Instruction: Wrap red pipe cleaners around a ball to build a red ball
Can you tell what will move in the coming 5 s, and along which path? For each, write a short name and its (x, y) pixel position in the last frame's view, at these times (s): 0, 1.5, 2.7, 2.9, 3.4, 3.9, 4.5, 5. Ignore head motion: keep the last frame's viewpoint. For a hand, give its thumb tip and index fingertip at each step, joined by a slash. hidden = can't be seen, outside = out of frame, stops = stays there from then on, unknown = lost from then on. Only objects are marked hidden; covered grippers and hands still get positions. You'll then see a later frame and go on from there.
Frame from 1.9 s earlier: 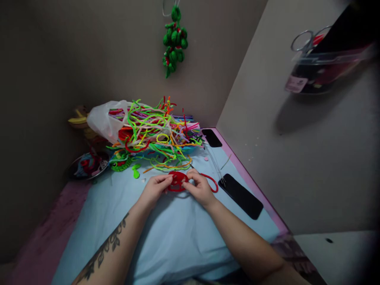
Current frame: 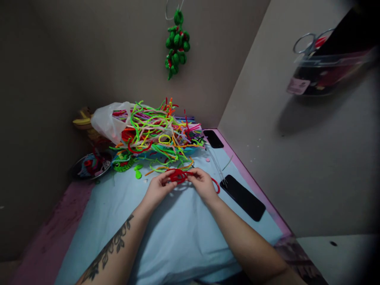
red pipe cleaner ball: (177, 176) (175, 174) (172, 172) (173, 170) (173, 172) (172, 173) (178, 173) (173, 169)
left hand: (179, 184)/(177, 171) (178, 183)/(178, 173) (176, 183)/(176, 173) (176, 183)/(178, 174) (177, 183)/(177, 170) (178, 184)/(179, 172) (176, 178)/(177, 172) (174, 177)/(172, 170)
right hand: (188, 176)/(188, 175) (184, 181)/(181, 176) (184, 181)/(180, 179) (186, 178)/(182, 178) (187, 178)/(184, 176) (182, 178)/(182, 177) (184, 176)/(186, 181) (181, 182)/(179, 178)

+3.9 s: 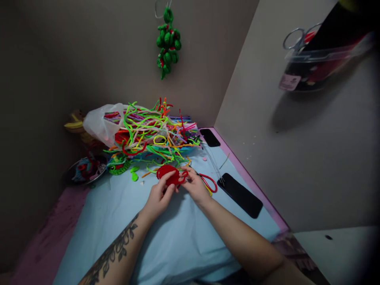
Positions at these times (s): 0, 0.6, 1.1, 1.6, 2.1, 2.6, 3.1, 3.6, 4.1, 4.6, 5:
red pipe cleaner ball: (168, 174) (174, 174) (168, 170) (168, 172) (174, 172) (176, 174) (172, 175) (173, 175) (166, 172) stops
left hand: (174, 186)/(175, 173) (171, 179)/(173, 173) (170, 178)/(168, 171) (169, 177)/(167, 172) (175, 183)/(174, 177) (179, 187)/(176, 177) (175, 183)/(172, 177) (176, 185)/(175, 176) (168, 178)/(166, 174) (171, 180)/(169, 177) (171, 180)/(169, 177)
right hand: (178, 179)/(178, 178) (180, 176)/(182, 181) (177, 183)/(175, 179) (189, 174)/(187, 167) (180, 180)/(181, 177) (184, 174)/(183, 181) (180, 177)/(180, 183) (179, 177)/(178, 183) (193, 168)/(192, 165) (203, 160)/(202, 159) (202, 161)/(206, 157)

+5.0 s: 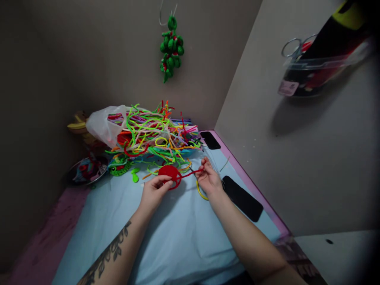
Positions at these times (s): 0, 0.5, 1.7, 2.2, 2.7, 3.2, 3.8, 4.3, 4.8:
red pipe cleaner ball: (170, 174) (167, 174) (173, 176) (176, 179) (179, 175) (174, 173) (170, 172) (166, 171) (171, 175)
right hand: (204, 163)/(207, 159) (205, 163)/(208, 159) (186, 177)/(186, 181) (186, 178)/(186, 181) (187, 175)/(186, 179) (183, 181)/(180, 184) (184, 178)/(182, 176) (189, 176)/(186, 177) (191, 176)/(189, 176)

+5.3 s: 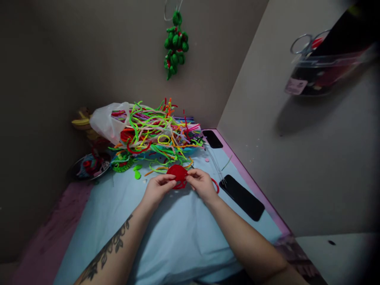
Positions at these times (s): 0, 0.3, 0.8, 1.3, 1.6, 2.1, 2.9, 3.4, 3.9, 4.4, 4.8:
red pipe cleaner ball: (178, 174) (178, 174) (176, 171) (173, 170) (175, 168) (174, 168) (173, 169) (174, 169) (171, 169) stops
left hand: (178, 182)/(176, 178) (178, 181)/(176, 177) (177, 180)/(174, 175) (175, 179)/(170, 172) (172, 176)/(169, 171) (174, 178)/(172, 173) (177, 180)/(173, 177) (178, 181)/(175, 178) (175, 178)/(172, 175) stops
right hand: (186, 177)/(187, 175) (183, 182)/(184, 180) (185, 179)/(182, 178) (173, 192)/(171, 187) (176, 192)/(171, 194) (181, 181)/(179, 181) (184, 177)/(182, 176) (181, 177)/(180, 178) (181, 181)/(181, 176) (173, 192)/(174, 193) (179, 182)/(182, 171)

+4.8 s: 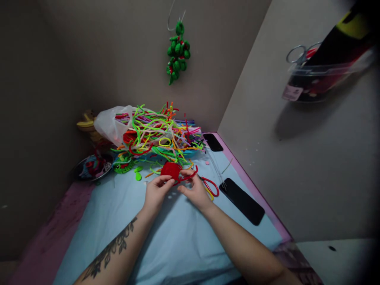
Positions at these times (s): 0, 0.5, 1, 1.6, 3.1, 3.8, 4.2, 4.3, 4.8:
red pipe cleaner ball: (172, 172) (176, 173) (178, 172) (176, 175) (181, 173) (174, 175) stops
right hand: (179, 183)/(182, 173) (181, 180)/(183, 183) (182, 180)/(185, 184) (184, 180)/(184, 178) (190, 173)/(192, 180) (184, 179)/(183, 182) (180, 186)/(175, 182) (182, 185)/(176, 183) (180, 187)/(175, 187)

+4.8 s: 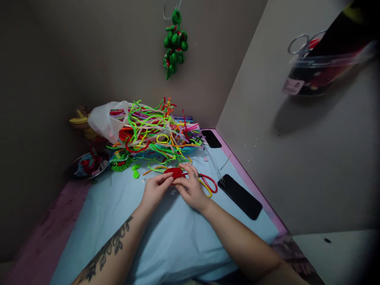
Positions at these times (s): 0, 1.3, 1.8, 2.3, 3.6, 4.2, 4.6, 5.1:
left hand: (174, 178)/(174, 173) (172, 179)/(173, 175) (174, 181)/(176, 177) (178, 185)/(177, 174) (173, 182)/(174, 174) (174, 180)/(176, 177) (173, 179)/(172, 170) (173, 177)/(175, 173)
right hand: (178, 184)/(173, 184) (190, 174)/(185, 174) (187, 176)/(184, 175) (186, 174)/(183, 178) (181, 184)/(180, 184) (183, 175)/(182, 175) (180, 176)/(179, 177) (178, 179)/(179, 179)

